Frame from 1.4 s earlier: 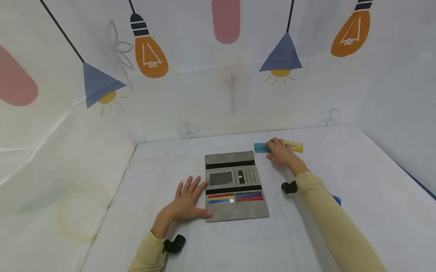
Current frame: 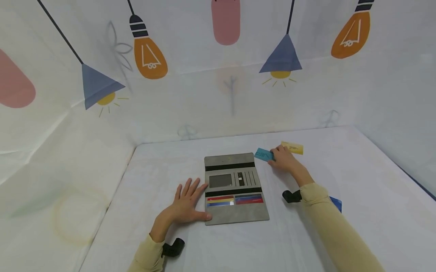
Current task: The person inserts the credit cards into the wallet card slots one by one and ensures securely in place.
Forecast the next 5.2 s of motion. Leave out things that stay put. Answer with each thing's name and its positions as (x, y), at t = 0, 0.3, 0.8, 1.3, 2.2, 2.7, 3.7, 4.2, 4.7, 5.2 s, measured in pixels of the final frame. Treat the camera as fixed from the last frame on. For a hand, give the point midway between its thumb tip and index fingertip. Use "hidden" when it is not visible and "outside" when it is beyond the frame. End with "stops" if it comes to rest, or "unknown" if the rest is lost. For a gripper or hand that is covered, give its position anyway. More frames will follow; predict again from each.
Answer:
teal credit card: (265, 155) (268, 160) (268, 167) (267, 166) (257, 173) (258, 172) (255, 176) (252, 176) (249, 177) (249, 175)
right hand: (273, 157) (275, 162) (276, 169) (274, 167) (262, 175) (263, 175) (260, 177) (256, 177) (248, 178) (242, 179)

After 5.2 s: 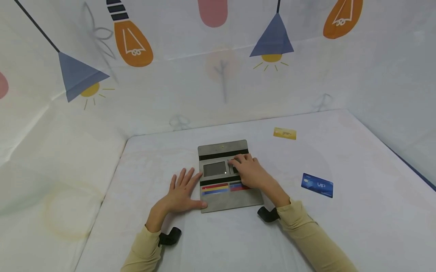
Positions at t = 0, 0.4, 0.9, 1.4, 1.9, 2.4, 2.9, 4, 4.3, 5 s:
yellow credit card: (285, 134) (285, 134) (285, 134) (285, 134) (285, 134) (285, 134) (284, 133) (280, 136) (280, 139) (278, 150)
right hand: (236, 168) (231, 173) (230, 175) (241, 166) (274, 156) (283, 147) (288, 136) (290, 137) (290, 141) (286, 152)

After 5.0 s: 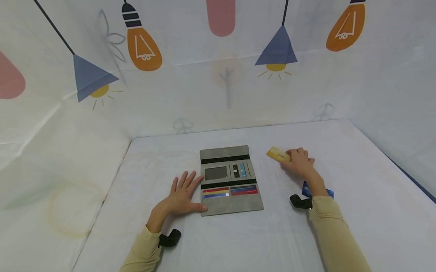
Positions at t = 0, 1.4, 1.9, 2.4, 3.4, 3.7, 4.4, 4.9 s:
yellow credit card: (279, 156) (265, 166) (266, 166) (263, 163) (257, 168) (257, 169) (255, 169) (253, 169)
right hand: (288, 159) (272, 169) (274, 167) (270, 165) (264, 170) (263, 171) (261, 171) (256, 171)

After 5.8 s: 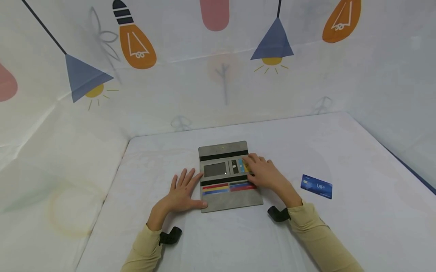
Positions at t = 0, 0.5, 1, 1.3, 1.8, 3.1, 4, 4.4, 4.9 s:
right hand: (247, 167) (255, 166) (261, 169) (260, 169) (256, 170) (252, 171) stops

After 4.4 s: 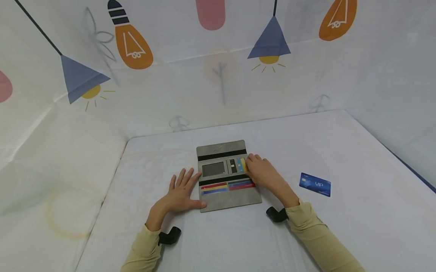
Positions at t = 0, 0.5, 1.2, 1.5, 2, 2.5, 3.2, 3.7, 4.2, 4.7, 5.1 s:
right hand: (248, 170) (247, 171) (250, 171) (258, 171) (288, 176) (309, 184) (323, 187) (323, 186) (319, 186) (318, 186) (315, 184)

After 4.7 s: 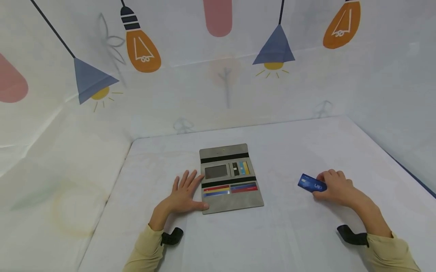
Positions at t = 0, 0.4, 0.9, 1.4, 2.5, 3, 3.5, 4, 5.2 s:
dark blue VIP card: (312, 184) (311, 183) (302, 178) (289, 172) (257, 160) (259, 164) (259, 164) (258, 166) (258, 170)
right hand: (321, 190) (317, 188) (304, 183) (291, 178) (261, 165) (262, 169) (262, 170) (261, 171) (261, 174)

